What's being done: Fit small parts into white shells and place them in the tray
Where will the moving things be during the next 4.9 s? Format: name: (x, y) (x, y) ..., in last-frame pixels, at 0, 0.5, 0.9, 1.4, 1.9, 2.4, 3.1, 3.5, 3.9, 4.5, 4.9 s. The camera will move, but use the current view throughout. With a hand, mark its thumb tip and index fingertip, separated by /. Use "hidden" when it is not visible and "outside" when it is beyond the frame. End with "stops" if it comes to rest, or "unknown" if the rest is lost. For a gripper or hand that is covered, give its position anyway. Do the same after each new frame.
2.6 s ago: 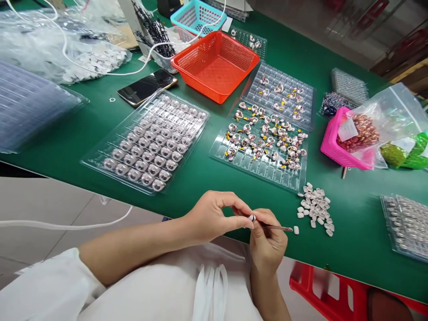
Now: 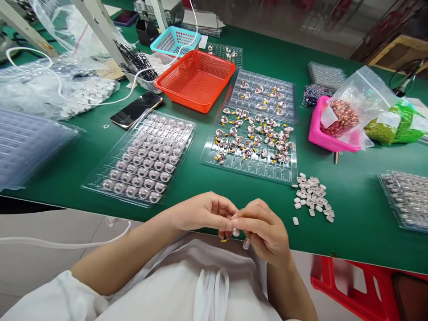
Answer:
white earbud shell with wired parts: (235, 231) (238, 209) (237, 209) (238, 213) (239, 213) (238, 214) (237, 211) (237, 215) (241, 210) stops
metal tweezers: (247, 241) (253, 220) (251, 212) (258, 216) (255, 218) (255, 225) (257, 223) (254, 221) (255, 214) (253, 208) (252, 210)
left hand: (239, 230)/(240, 226) (244, 208)/(243, 206) (242, 208)/(243, 204) (241, 212)/(244, 208) (246, 215)/(244, 213) (247, 220)/(243, 212) (243, 218)/(240, 212) (243, 218)/(240, 215) (245, 212)/(249, 212) (239, 214)/(242, 213) (236, 214)/(239, 214)
right hand: (246, 225)/(230, 224) (241, 218)/(245, 210) (246, 212)/(245, 212) (246, 214)/(245, 215) (246, 218)/(244, 215) (246, 219)/(241, 217) (242, 216)/(240, 218) (243, 220)/(239, 222) (244, 214)/(244, 219) (242, 209)/(243, 214) (241, 210)/(240, 216)

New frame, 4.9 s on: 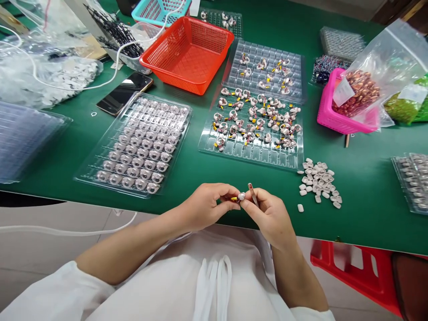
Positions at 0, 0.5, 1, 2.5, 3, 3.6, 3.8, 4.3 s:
metal tweezers: (255, 199) (255, 200) (259, 206) (245, 218) (242, 220) (284, 209) (279, 204) (314, 226)
left hand: (238, 203)/(242, 203) (239, 206)/(242, 205) (241, 205)/(241, 199) (241, 200)/(243, 202) (243, 206)/(242, 206) (245, 200)/(243, 198) (244, 200)/(242, 195) (235, 197)/(239, 192)
right hand: (243, 200)/(242, 205) (242, 201)/(244, 207) (246, 202)/(241, 204) (247, 213)/(237, 208) (247, 216)/(233, 209) (269, 205)/(261, 201) (270, 199)/(259, 193) (284, 215)/(274, 202)

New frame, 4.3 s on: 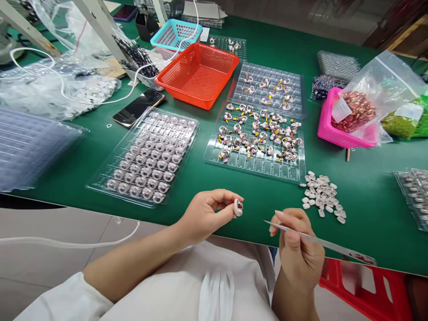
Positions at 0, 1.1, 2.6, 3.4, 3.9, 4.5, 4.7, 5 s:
white earbud shell with wired parts: (238, 208) (240, 211) (240, 215) (247, 217) (247, 221) (243, 214) stops
metal tweezers: (318, 242) (284, 234) (306, 224) (269, 214) (270, 213) (264, 210) (266, 211) (260, 209)
left hand: (239, 209)/(243, 204) (237, 209)/(244, 205) (239, 213)/(245, 217) (244, 215)/(258, 211) (246, 218)/(261, 217) (246, 211)/(252, 208) (246, 206)/(248, 205) (248, 207)/(249, 205)
right hand: (288, 230)/(277, 216) (261, 226)/(261, 218) (285, 216)/(269, 218) (249, 214)/(251, 217) (247, 217)/(253, 218) (248, 218)/(249, 214) (251, 218)/(248, 215) (244, 215)/(243, 217)

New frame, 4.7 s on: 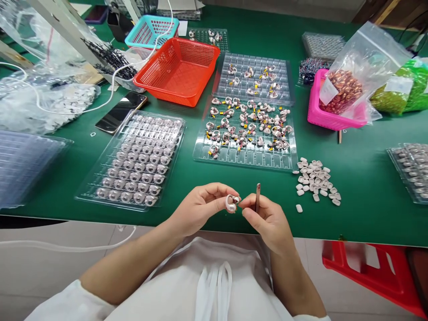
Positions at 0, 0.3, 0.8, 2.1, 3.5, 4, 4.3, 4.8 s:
white earbud shell with wired parts: (231, 204) (233, 204) (236, 205) (234, 215) (241, 209) (238, 211) (241, 211) (244, 204)
metal tweezers: (257, 202) (252, 200) (259, 201) (255, 207) (260, 198) (257, 200) (259, 202) (346, 205)
left hand: (235, 199)/(238, 198) (238, 200)/(239, 198) (239, 202)/(240, 198) (234, 214)/(238, 212) (235, 208)/(244, 206) (240, 211)/(246, 208) (245, 210)/(247, 207) (251, 205)/(247, 203)
right hand: (242, 210)/(240, 207) (235, 208)/(236, 210) (242, 206)/(240, 210) (238, 212)/(239, 212) (242, 206)/(242, 204) (241, 208)/(241, 209) (242, 208)/(243, 210) (325, 199)/(325, 196)

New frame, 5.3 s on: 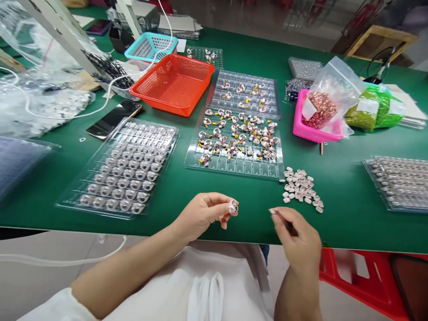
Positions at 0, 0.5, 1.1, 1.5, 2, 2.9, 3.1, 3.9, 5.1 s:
white earbud shell with wired parts: (233, 207) (225, 212) (223, 212) (221, 213) (220, 215) (220, 215) (220, 216) (224, 216) (224, 222)
metal tweezers: (289, 226) (234, 230) (232, 234) (230, 232) (228, 234) (222, 230) (221, 231) (244, 219) (250, 224)
small white cap: (273, 211) (229, 208) (228, 212) (226, 212) (226, 215) (227, 215) (228, 215) (231, 218) (229, 219)
left hand: (237, 207)/(236, 209) (229, 212)/(227, 207) (225, 210)/(224, 205) (224, 210)/(223, 206) (222, 212)/(225, 208) (226, 217)/(224, 212) (226, 218)/(224, 213) (229, 217)/(228, 216) (223, 217)/(232, 215)
right hand: (276, 217)/(272, 214) (234, 226)/(229, 209) (232, 228)/(226, 213) (230, 227)/(224, 214) (231, 226)/(224, 216) (232, 223)/(222, 221) (231, 224)/(222, 221) (231, 223)/(230, 216) (230, 223)/(231, 222)

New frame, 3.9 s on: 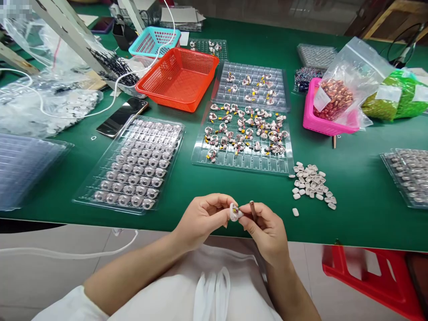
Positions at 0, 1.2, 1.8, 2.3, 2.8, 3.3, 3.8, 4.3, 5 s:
white earbud shell with wired parts: (233, 212) (234, 218) (237, 220) (240, 222) (245, 224) (236, 229) (235, 229) (255, 225) (253, 221)
metal tweezers: (254, 215) (261, 221) (254, 211) (257, 215) (257, 214) (258, 226) (255, 229) (259, 213) (261, 209)
small white cap: (240, 214) (239, 215) (238, 213) (242, 216) (243, 218) (237, 221) (237, 223) (249, 223) (247, 221)
left hand: (239, 213)/(237, 212) (232, 213)/(242, 211) (231, 216)/(244, 212) (227, 220)/(247, 212) (235, 222)/(247, 215) (230, 225)/(246, 216) (238, 223)/(239, 217) (248, 237)/(244, 212) (255, 243)/(255, 205)
right hand: (241, 219)/(240, 212) (240, 219)/(241, 218) (239, 217)/(236, 211) (242, 218)/(239, 218) (242, 219)/(239, 217) (240, 226)/(237, 219) (238, 228)/(233, 220) (247, 225)/(239, 221) (251, 221)/(241, 227)

